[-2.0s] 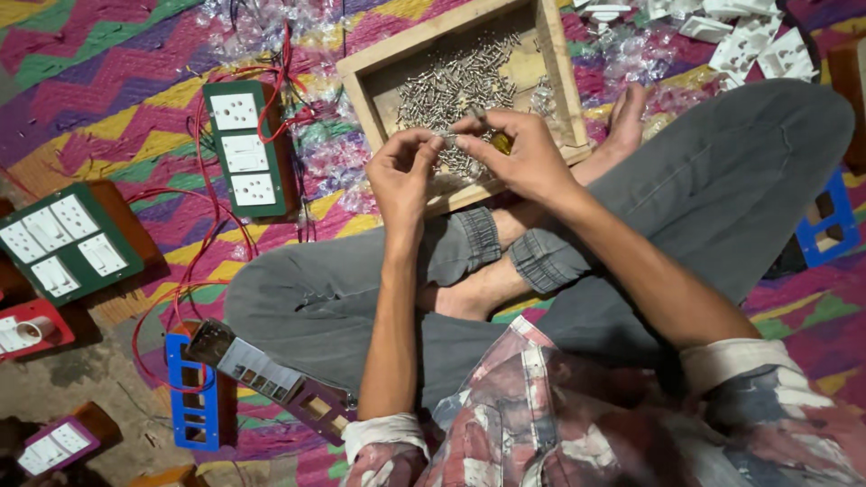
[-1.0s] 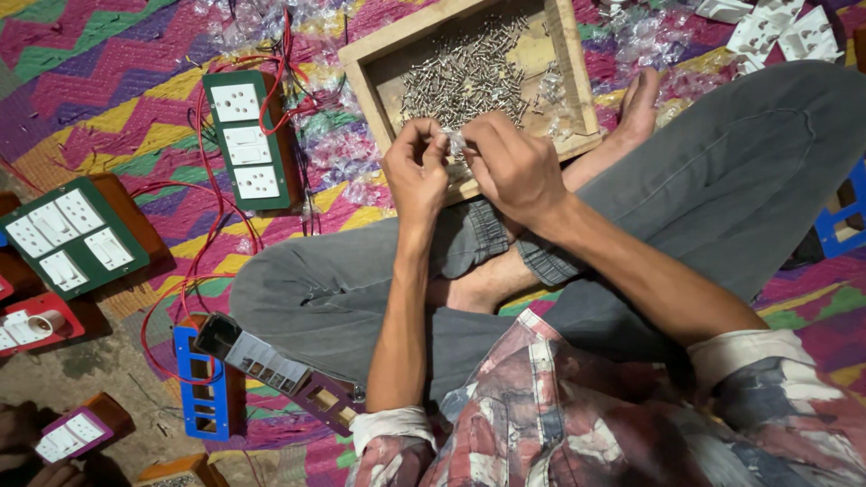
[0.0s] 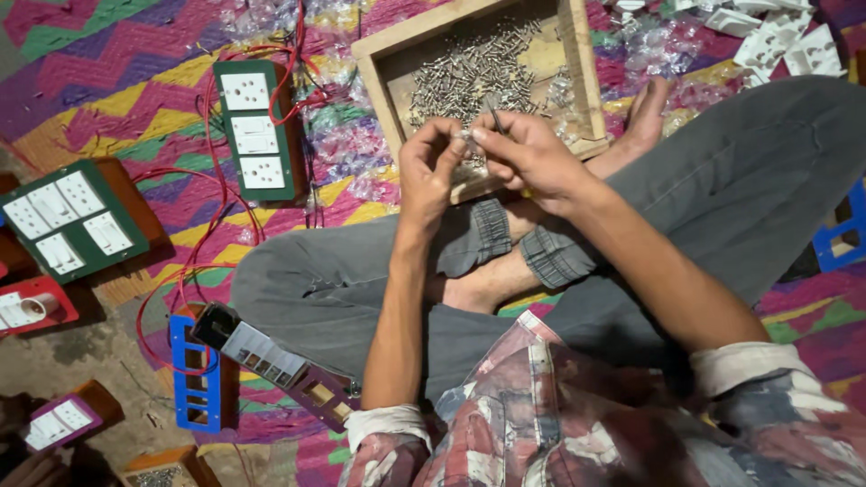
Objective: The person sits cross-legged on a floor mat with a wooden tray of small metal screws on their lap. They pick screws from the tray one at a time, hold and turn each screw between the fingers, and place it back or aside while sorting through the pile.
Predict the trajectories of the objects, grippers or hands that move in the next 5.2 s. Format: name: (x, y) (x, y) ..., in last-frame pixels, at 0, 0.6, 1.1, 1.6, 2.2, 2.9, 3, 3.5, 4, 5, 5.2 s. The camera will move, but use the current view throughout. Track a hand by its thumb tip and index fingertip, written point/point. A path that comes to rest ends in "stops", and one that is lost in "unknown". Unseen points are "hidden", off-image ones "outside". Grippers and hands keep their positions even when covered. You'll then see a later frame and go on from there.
yellow-handled screwdriver: (498, 122) (505, 127) (510, 132) (506, 139) (504, 132) (504, 134) stops
left hand: (462, 140)/(460, 139) (451, 140)/(450, 139) (458, 128)/(457, 129) (456, 136)/(455, 141) (453, 129)/(455, 124) (454, 136)/(453, 134) (449, 136)/(450, 135) (444, 134)/(443, 130) (453, 129)/(451, 128) (439, 133)/(442, 139) (443, 130)/(446, 137)
right hand: (477, 134)/(475, 142) (480, 150)/(482, 129) (478, 126)/(479, 125) (477, 131)/(481, 127) (472, 131)/(476, 117) (473, 132)/(474, 121) (471, 134)/(472, 123) stops

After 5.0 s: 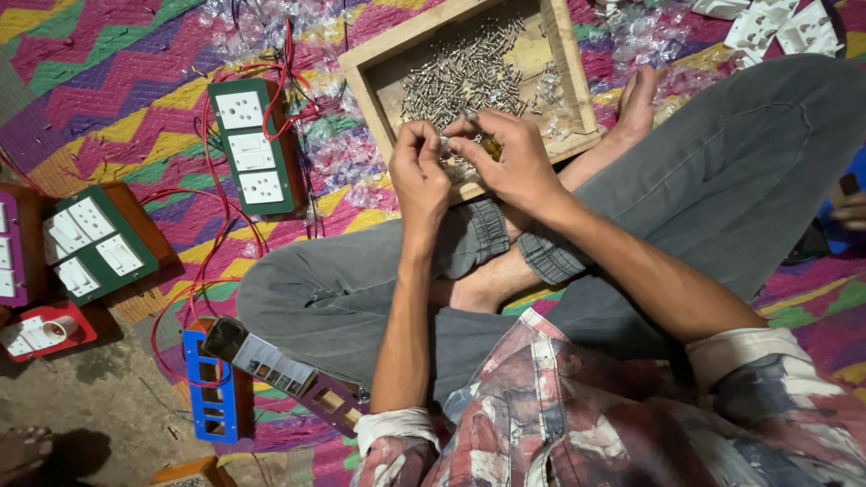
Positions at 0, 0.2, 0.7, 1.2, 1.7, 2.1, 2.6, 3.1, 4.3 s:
yellow-handled screwdriver: (489, 139) (489, 138) (492, 136) (517, 102) (541, 70) (559, 45) (540, 99) (520, 107) (486, 104)
small clear plastic screw packet: hidden hidden hidden hidden hidden hidden hidden (486, 129) (466, 130)
left hand: (430, 137)/(433, 143) (434, 134)/(437, 140) (435, 136)/(438, 143) (345, 133)/(343, 143) (364, 139)/(346, 122) (418, 121)/(412, 114) (485, 140)/(473, 123) (476, 135)/(474, 131) (457, 137)/(454, 133)
right hand: (454, 143)/(456, 131) (458, 141)/(458, 130) (462, 140)/(472, 135) (529, 68)/(513, 101) (565, 80)/(580, 70) (559, 105)/(560, 88) (504, 115)/(508, 106) (495, 121)/(489, 117) (475, 130)/(480, 138)

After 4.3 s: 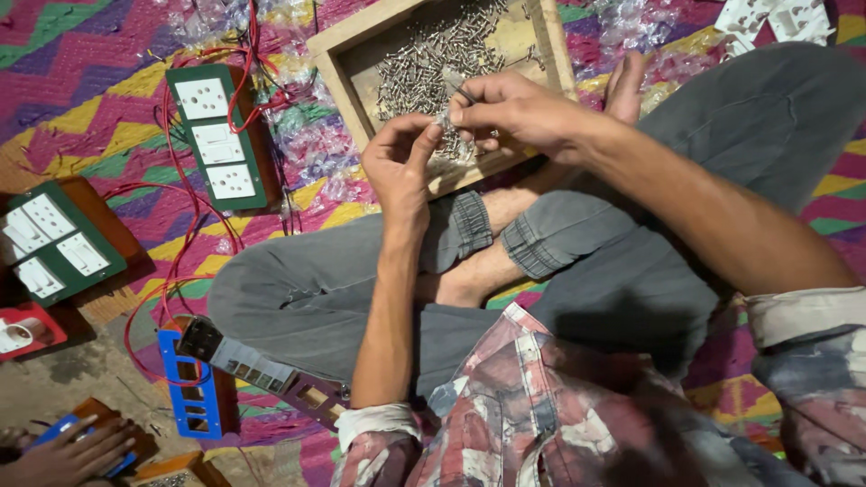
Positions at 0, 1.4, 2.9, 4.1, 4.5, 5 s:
yellow-handled screwdriver: (464, 92) hidden hidden (462, 114) (461, 107) (460, 97)
small clear plastic screw packet: (444, 119) (437, 127) (425, 117) (434, 116) (437, 124) (434, 107)
left hand: (436, 127)/(432, 122) (432, 126)/(398, 139) (416, 122)/(413, 110) (430, 129)/(430, 123) (437, 132)/(441, 122) (436, 120)/(436, 117)
right hand: (453, 120)/(459, 128) (450, 134)/(456, 120) (449, 127)/(440, 117) (449, 125)/(452, 110) (448, 132)/(448, 109) (446, 106)/(450, 94)

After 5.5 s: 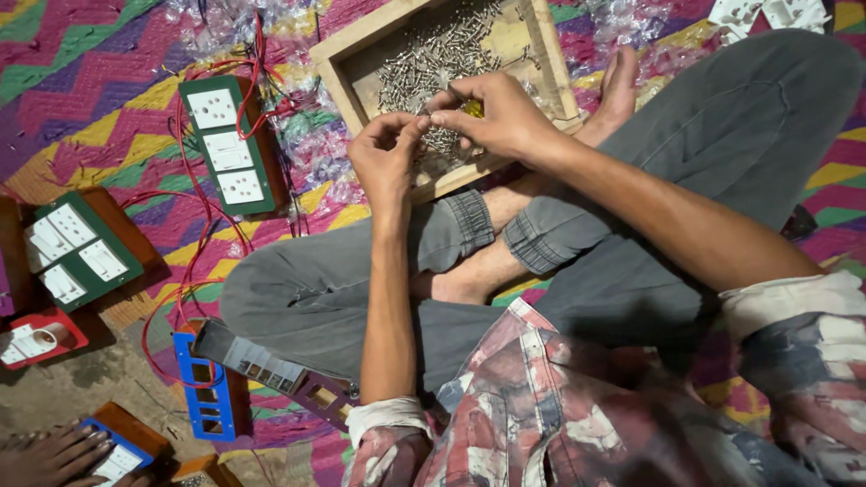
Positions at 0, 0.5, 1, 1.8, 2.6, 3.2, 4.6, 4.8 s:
right hand: (438, 118)/(434, 113) (439, 117)/(439, 115) (437, 119)/(432, 114) (439, 111)/(441, 99) (436, 126)/(437, 109) (436, 118)/(436, 98) (454, 112)/(449, 94) (444, 116)/(445, 100)

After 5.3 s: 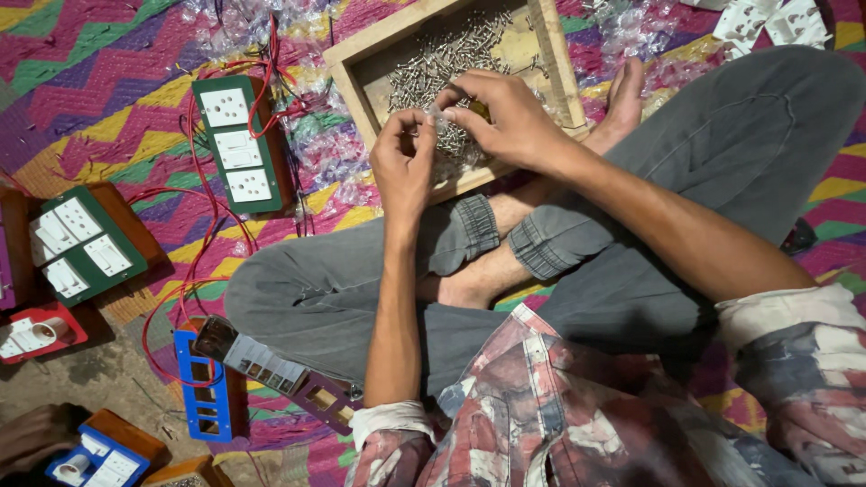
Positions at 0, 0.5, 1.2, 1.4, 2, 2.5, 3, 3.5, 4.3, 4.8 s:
yellow-handled screwdriver: (475, 104) (488, 89) (499, 69) (496, 74) (489, 85) (483, 94) (468, 109) (468, 110) hidden hidden
small clear plastic screw packet: (437, 118) (410, 116) hidden hidden hidden hidden hidden hidden hidden hidden
small clear plastic screw packet: hidden hidden hidden hidden hidden (444, 115) (435, 118) (428, 113) (422, 116) (445, 105)
left hand: (428, 119)/(427, 123) (413, 118)/(410, 119) (299, 147)/(270, 134) (338, 126)/(309, 113) (368, 119)/(357, 114) (444, 126)/(438, 114) (424, 122)/(425, 118) (423, 119)/(423, 114) (413, 119)/(410, 111) (430, 122)/(426, 113)
right hand: (450, 116)/(445, 102) (455, 94)/(460, 84) (467, 66)/(463, 58) (472, 90)/(479, 78) (475, 153)/(474, 142) (447, 111)/(457, 106) (442, 120)/(449, 105) (437, 115)/(439, 103) (443, 127)/(437, 117) (463, 95)/(460, 75)

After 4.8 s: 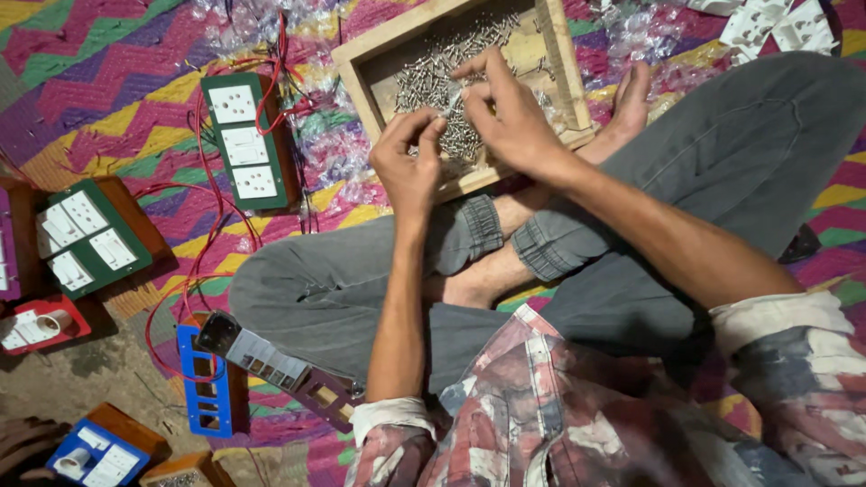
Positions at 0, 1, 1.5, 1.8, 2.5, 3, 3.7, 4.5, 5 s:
yellow-handled screwdriver: hidden hidden hidden (490, 108) (480, 110) (474, 114) (466, 119) (469, 113) hidden
small clear plastic screw packet: (452, 106) (453, 164) (429, 122) (437, 125) (435, 124) hidden hidden hidden hidden
small clear plastic screw packet: hidden hidden hidden hidden hidden hidden (436, 124) (432, 117) (418, 122)
left hand: (437, 123)/(434, 113) (444, 151)/(453, 149) (425, 126)/(427, 120) (425, 132)/(424, 127) (420, 130)/(422, 129) (331, 143)/(316, 140) (426, 127)/(422, 119) (427, 120)/(420, 112) (401, 118)/(400, 113)
right hand: (471, 96)/(468, 76) (520, 45)/(520, 37) outside (458, 115)/(455, 99) (449, 117)/(453, 109) (444, 154)/(446, 135) (441, 137)/(442, 127) (438, 127)/(441, 122) (439, 128)/(429, 112)

